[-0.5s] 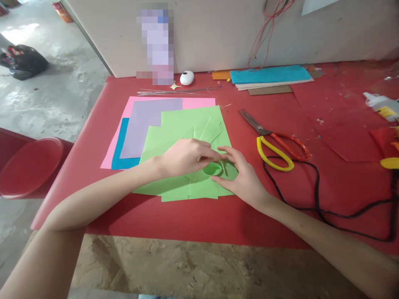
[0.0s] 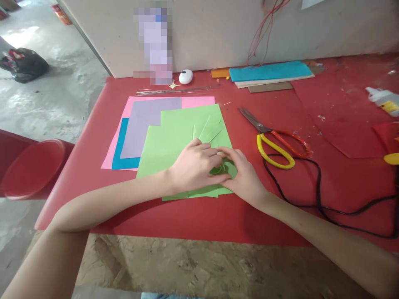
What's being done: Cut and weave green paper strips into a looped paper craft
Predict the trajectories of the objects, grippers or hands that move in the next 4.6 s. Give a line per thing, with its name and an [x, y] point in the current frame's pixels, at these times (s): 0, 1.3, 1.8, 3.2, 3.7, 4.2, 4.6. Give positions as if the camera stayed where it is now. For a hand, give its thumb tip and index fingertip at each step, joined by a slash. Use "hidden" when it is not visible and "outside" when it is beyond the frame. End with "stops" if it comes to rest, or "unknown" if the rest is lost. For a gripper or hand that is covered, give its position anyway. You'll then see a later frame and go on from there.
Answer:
looped green paper strip craft: [219, 168] [216, 161] [217, 165] [214, 162] [214, 159] [217, 157] [217, 156]
left hand: [229, 173]/[213, 169] [215, 165]/[214, 167] [215, 170]/[214, 172] [216, 160]/[213, 163] [214, 157]/[212, 160] stops
right hand: [221, 174]/[214, 152] [213, 170]/[214, 153] [211, 173]/[210, 157] [223, 172]/[214, 167] [221, 172]/[214, 165] stops

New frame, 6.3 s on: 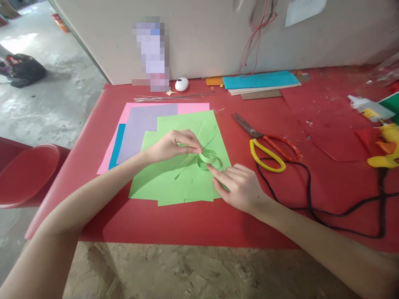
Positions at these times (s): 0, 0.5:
left hand: [199, 152]/[201, 156] [196, 147]/[205, 146]

